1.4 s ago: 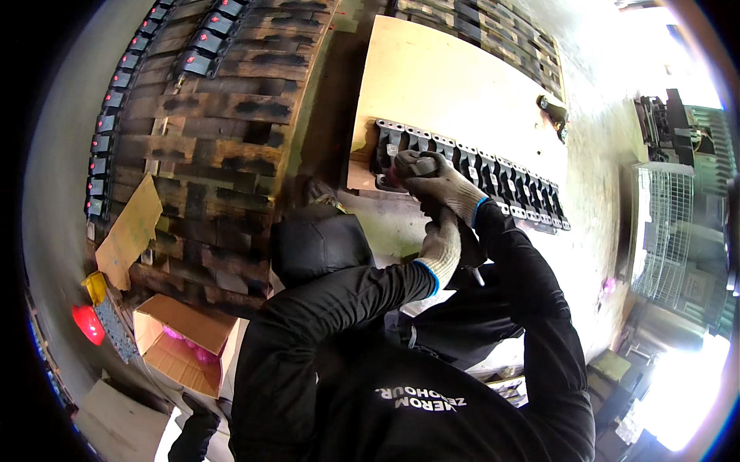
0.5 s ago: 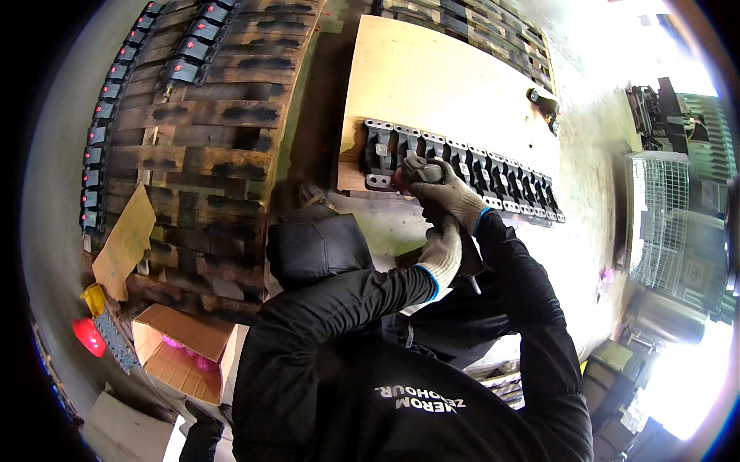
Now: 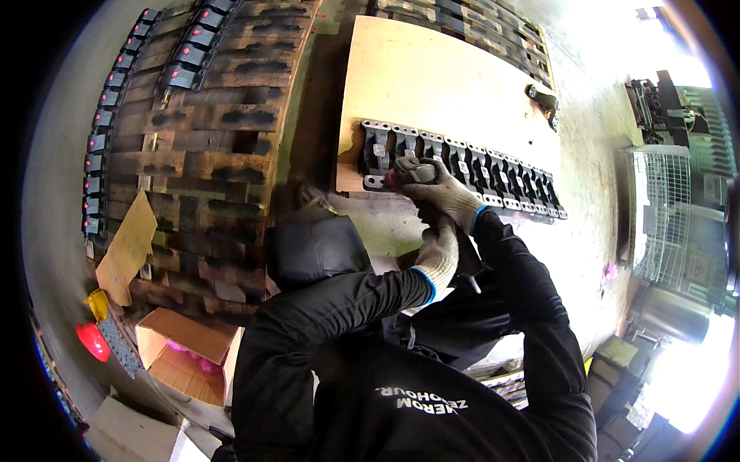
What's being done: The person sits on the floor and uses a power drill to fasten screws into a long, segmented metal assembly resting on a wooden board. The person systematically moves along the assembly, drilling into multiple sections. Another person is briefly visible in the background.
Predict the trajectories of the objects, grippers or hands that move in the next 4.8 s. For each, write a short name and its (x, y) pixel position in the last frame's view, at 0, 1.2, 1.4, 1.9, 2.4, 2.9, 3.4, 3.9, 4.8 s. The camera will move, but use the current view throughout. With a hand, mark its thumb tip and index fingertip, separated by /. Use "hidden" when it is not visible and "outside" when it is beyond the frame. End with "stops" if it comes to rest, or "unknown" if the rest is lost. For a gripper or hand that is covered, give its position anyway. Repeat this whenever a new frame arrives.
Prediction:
grey and black power tool with reddish tip: (436, 207) (436, 210) (443, 210) (448, 214) (467, 220) (462, 218) (457, 215) stops
left hand: (445, 216)/(436, 236) (446, 222)/(441, 239) (462, 218)/(450, 239) (457, 219)/(448, 240) (478, 230)/(457, 243) (469, 226)/(455, 242) (459, 221)/(456, 241) (453, 221)/(448, 244) (454, 214)/(455, 238)
right hand: (406, 191)/(422, 165) (411, 191)/(429, 165) (418, 192)/(435, 167) (428, 194)/(443, 172) (444, 195)/(464, 180) (439, 193)/(460, 171) (434, 195)/(451, 173) (424, 198)/(440, 172) (426, 195)/(443, 169)

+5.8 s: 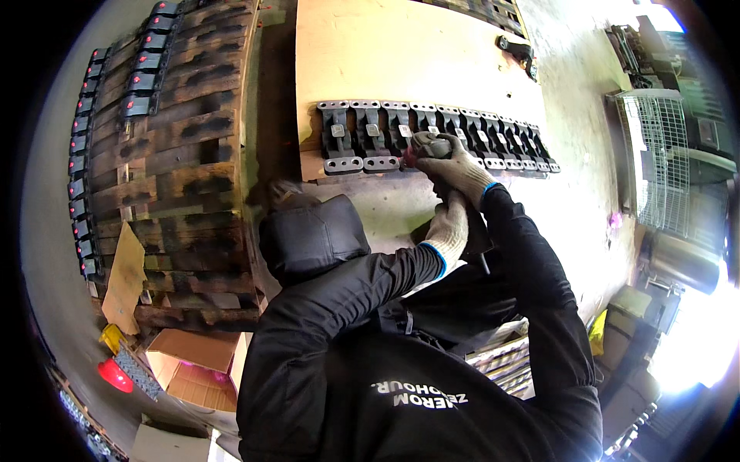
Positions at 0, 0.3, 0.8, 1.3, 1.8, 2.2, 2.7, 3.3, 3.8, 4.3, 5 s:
grey and black power tool with reddish tip: (449, 186) (447, 188) (454, 188) (460, 187) (451, 190) (458, 189) (457, 184) (471, 192) (478, 196) (475, 197) (466, 191)
left hand: (449, 190)/(452, 206) (446, 190)/(447, 209) (454, 192)/(455, 210) (458, 189)/(463, 208) (448, 193)/(455, 212) (458, 194)/(460, 210) (456, 187)/(462, 205) (476, 201)/(457, 209) (480, 201)/(471, 211) (480, 202)/(475, 213) (467, 195)/(457, 212)
right hand: (421, 165)/(445, 139) (421, 167)/(444, 140) (426, 168)/(453, 145) (430, 164)/(462, 144) (421, 170)/(445, 148) (428, 168)/(456, 147) (426, 163)/(456, 143) (447, 166)/(469, 155) (452, 171)/(479, 155) (452, 174)/(477, 156) (438, 167)/(459, 149)

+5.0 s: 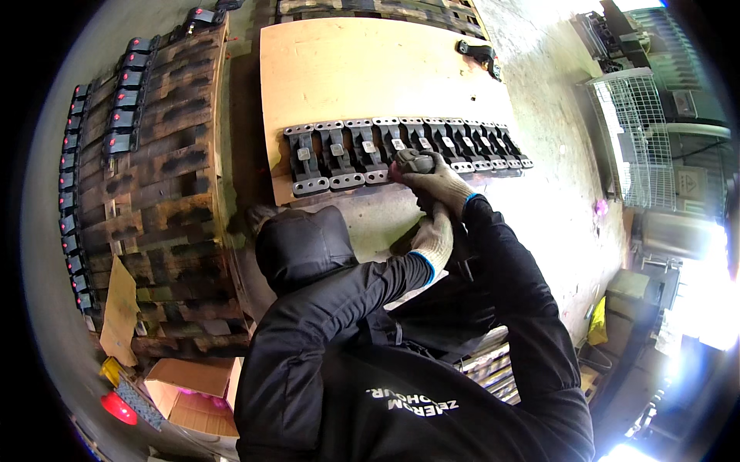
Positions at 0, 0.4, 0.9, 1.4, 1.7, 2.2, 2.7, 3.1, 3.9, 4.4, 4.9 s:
grey and black power tool with reddish tip: (435, 199) (440, 195) (452, 196) (445, 195) (449, 197) (453, 197) (448, 199) (448, 187) (467, 197) stops
left hand: (436, 202)/(430, 221) (440, 199)/(435, 214) (455, 200)/(447, 215) (445, 203)/(442, 214) (448, 198)/(453, 212) (452, 202)/(458, 215) (451, 204)/(448, 221) (453, 203)/(454, 202) (469, 196)/(464, 207) (466, 197)/(463, 208) (467, 198)/(458, 211)
right hand: (401, 179)/(423, 157) (408, 178)/(437, 161) (425, 175)/(451, 159) (417, 174)/(443, 162) (421, 176)/(452, 159) (427, 176)/(453, 159) (420, 179)/(443, 163) (421, 167)/(451, 148) (446, 171)/(472, 163) (441, 171)/(467, 159) (439, 173)/(464, 160)

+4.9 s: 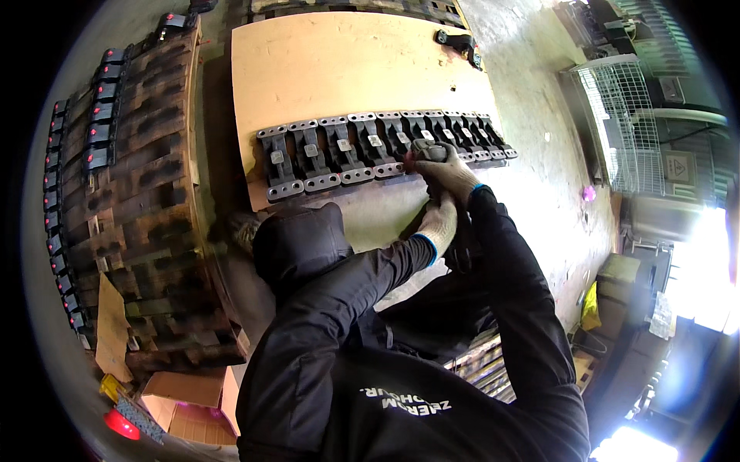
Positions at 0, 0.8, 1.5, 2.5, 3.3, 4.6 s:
grey and black power tool with reddish tip: (442, 187) (436, 187) (427, 189) (437, 164) (462, 176) (457, 179)
left hand: (445, 190)/(438, 204) (438, 190)/(435, 200) (425, 196)/(432, 210) (439, 177)/(425, 183) (465, 184)/(456, 193) (462, 182)/(456, 199)
right hand: (413, 168)/(439, 151) (406, 168)/(435, 152) (393, 170)/(421, 149) (413, 136)/(424, 112) (447, 162)/(453, 137) (435, 166)/(443, 143)

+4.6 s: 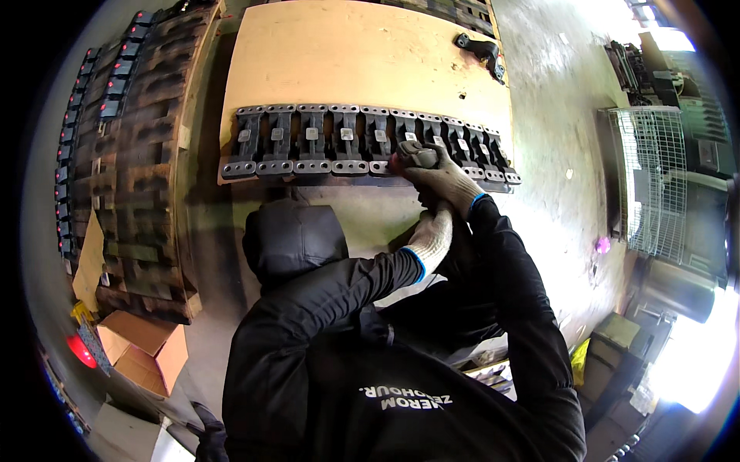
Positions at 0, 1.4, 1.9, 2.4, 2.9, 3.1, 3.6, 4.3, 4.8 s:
grey and black power tool with reddish tip: (436, 195) (422, 192) (416, 190) (414, 191) (408, 193) (417, 192) (422, 192) (454, 201) (442, 197)
left hand: (440, 201)/(435, 218) (430, 202)/(425, 219) (428, 203)/(426, 217) (423, 198)/(417, 219) (419, 200)/(415, 220) (427, 201)/(420, 219) (429, 202)/(423, 219) (456, 208)/(444, 220) (446, 202)/(434, 222)
right hand: (403, 174)/(428, 153) (389, 176)/(410, 145) (384, 172)/(412, 144) (376, 177)/(398, 150) (377, 178)/(398, 144) (388, 174)/(408, 145) (391, 173)/(412, 146) (427, 174)/(447, 162) (414, 175)/(440, 157)

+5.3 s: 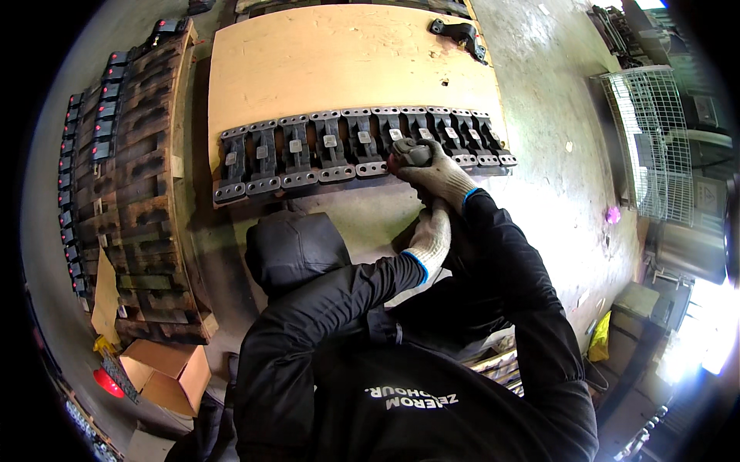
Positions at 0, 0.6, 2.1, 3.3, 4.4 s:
grey and black power tool with reddish tip: (434, 191) (444, 193) (456, 187) (445, 184) (459, 188)
left hand: (433, 196)/(438, 212) (451, 201)/(437, 215) (463, 190)/(450, 207) (454, 193)/(440, 212) (464, 195)/(454, 209)
right hand: (400, 176)/(428, 151) (414, 173)/(438, 155) (423, 167)/(453, 148) (410, 168)/(439, 144) (427, 168)/(456, 148)

